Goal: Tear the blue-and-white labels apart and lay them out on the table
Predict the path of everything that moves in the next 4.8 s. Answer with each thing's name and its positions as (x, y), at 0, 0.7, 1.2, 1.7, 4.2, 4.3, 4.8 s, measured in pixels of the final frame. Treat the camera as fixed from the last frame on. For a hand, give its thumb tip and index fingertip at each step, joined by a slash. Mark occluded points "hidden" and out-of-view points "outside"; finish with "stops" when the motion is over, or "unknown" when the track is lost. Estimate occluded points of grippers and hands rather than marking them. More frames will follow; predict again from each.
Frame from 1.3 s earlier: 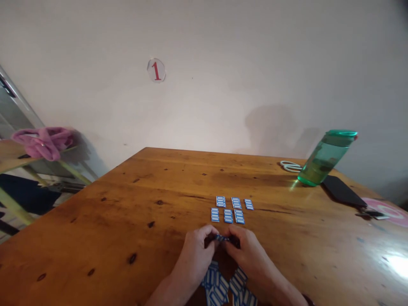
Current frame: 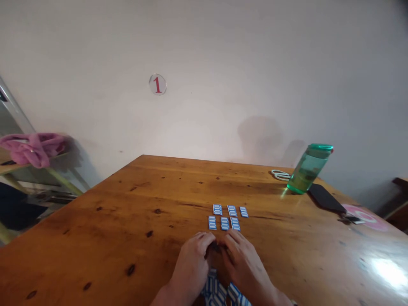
pile of blue-and-white labels: (223, 291) (223, 291) (223, 291) (223, 291) (212, 299) (211, 299) (207, 303)
left hand: (209, 246)/(219, 251) (209, 239)/(217, 243) (210, 241)/(218, 246) (210, 241)/(218, 246) outside/(198, 273) outside/(191, 273) (186, 302)/(196, 279)
right hand: (224, 247)/(218, 254) (250, 222)/(257, 231) (248, 219)/(250, 218) (252, 224)/(251, 229) unknown

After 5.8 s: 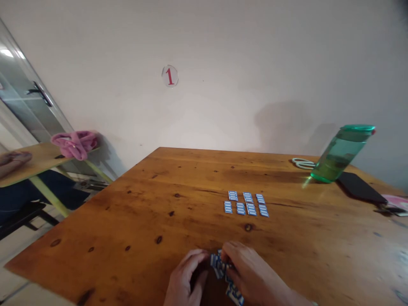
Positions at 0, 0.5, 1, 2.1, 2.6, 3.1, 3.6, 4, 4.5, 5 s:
blue-and-white label stack: (222, 256) (224, 226) (216, 209) (213, 209) (213, 209) (229, 222) (234, 224) (241, 229) stops
pile of blue-and-white labels: (226, 274) (237, 277) (237, 277) (237, 277) (232, 278) (243, 272) stops
blue-and-white label piece: hidden hidden hidden hidden hidden (247, 220) (247, 221) (244, 227) (245, 229) hidden
left hand: (205, 271)/(212, 260) (233, 229)/(236, 223) (219, 205)/(224, 206) (215, 206)/(214, 204) (215, 206)/(215, 204) (232, 219)/(234, 215) (240, 220)/(239, 220) (245, 223)/(246, 226) (249, 224)/(251, 229) (251, 227)/(245, 225)
right hand: (233, 268)/(224, 266) (223, 233)/(224, 243) (247, 259)/(245, 266) (236, 244)/(234, 250) (236, 269)/(229, 265) (243, 218)/(247, 231) (247, 221)/(250, 233) (246, 228)/(252, 236) (247, 229)/(253, 236) (245, 227)/(248, 231)

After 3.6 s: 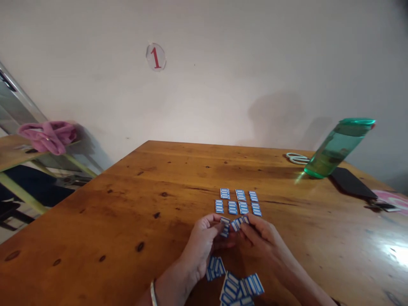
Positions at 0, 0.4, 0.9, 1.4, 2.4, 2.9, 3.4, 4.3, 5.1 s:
blue-and-white label stack: (224, 227) (232, 232) (235, 234) (235, 233) (209, 208) (210, 210) (211, 210) (224, 223) (231, 227)
blue-and-white label piece: hidden hidden hidden hidden hidden hidden (216, 243) (234, 227) (233, 227)
left hand: (231, 223)/(230, 222) (236, 226)/(237, 229) (241, 228)/(243, 233) (243, 231)/(236, 227) (213, 205)/(211, 205) (214, 206)/(214, 206) (214, 207)/(215, 206) (231, 220)/(233, 220) (237, 225)/(240, 226)
right hand: (238, 224)/(242, 237) (238, 230)/(244, 238) (239, 231)/(245, 239) (236, 230)/(240, 234) (219, 264)/(214, 261) (218, 262)/(213, 262) (218, 245)/(216, 244) (235, 224)/(236, 231) (233, 224)/(239, 233)

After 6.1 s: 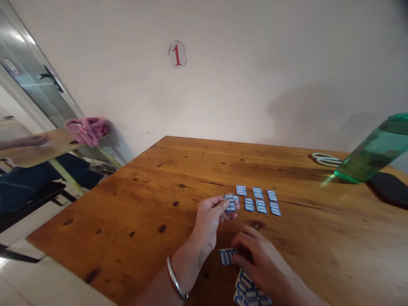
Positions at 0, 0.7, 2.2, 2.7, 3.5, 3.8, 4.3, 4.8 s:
blue-and-white label stack: (229, 203) (229, 203) (228, 203) (228, 202) (222, 196) (224, 198) stops
pile of blue-and-white labels: (245, 284) (249, 288) (239, 272) (234, 269) (234, 269) (228, 266) (233, 263) (225, 260)
left hand: (232, 200)/(235, 200) (231, 200)/(235, 200) (232, 200)/(235, 200) (232, 199)/(234, 200) (223, 194)/(225, 193) (225, 196)/(228, 195) stops
right hand: (238, 252)/(234, 253) (268, 293)/(242, 278) (249, 272)/(236, 261) (249, 275)/(235, 266) (239, 255)/(233, 258) (245, 275)/(236, 268) (237, 249)/(244, 261) (235, 273)/(238, 281)

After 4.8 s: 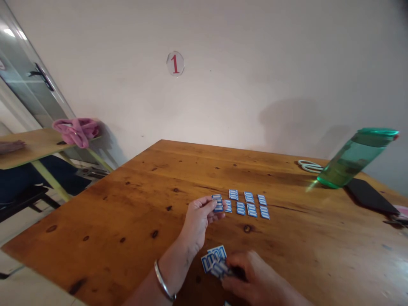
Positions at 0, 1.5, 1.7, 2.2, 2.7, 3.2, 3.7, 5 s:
blue-and-white label stack: (217, 203) (219, 206) (222, 208) (229, 214) (231, 216) (232, 217) (219, 205) (214, 201)
blue-and-white label piece: hidden (248, 285) (244, 235) (239, 212) (236, 217) (235, 217) (240, 245) hidden
left hand: (220, 200)/(222, 200) (223, 202)/(222, 203) (226, 204)/(221, 205) (233, 212)/(225, 213) (234, 214)/(225, 213) (234, 215)/(227, 214) (221, 204)/(213, 204) (216, 199)/(209, 200)
right hand: (227, 276)/(229, 284) (250, 282)/(249, 285) (243, 234)/(244, 245) (239, 210)/(242, 216) (236, 215)/(237, 220) (235, 215)/(235, 222) (241, 240)/(243, 251) (213, 256)/(203, 242)

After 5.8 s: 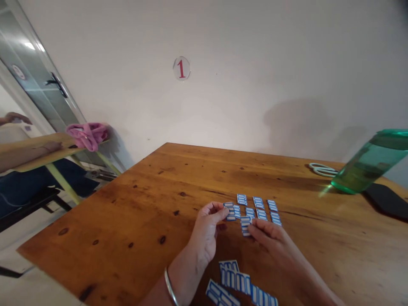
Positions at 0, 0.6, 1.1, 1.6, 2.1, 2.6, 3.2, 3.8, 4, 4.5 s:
blue-and-white label stack: (229, 211) (241, 222) (242, 223) (242, 223) (241, 224) (244, 227) (250, 232) (249, 230) (249, 230) (248, 226)
left hand: (231, 210)/(222, 210) (244, 219)/(233, 220) (244, 221)/(233, 220) (244, 220)/(233, 220) (244, 220)/(233, 220) (246, 226)/(242, 221) (263, 236)/(254, 234) (259, 231)/(256, 232) (257, 230)/(256, 232) (254, 226)/(251, 230)
right hand: (243, 227)/(242, 234) (248, 221)/(248, 229) (244, 223)/(242, 227) (244, 223)/(241, 226) (244, 223)/(241, 226) (241, 229)/(243, 235) (246, 226)/(249, 231) (251, 222)/(253, 230) stops

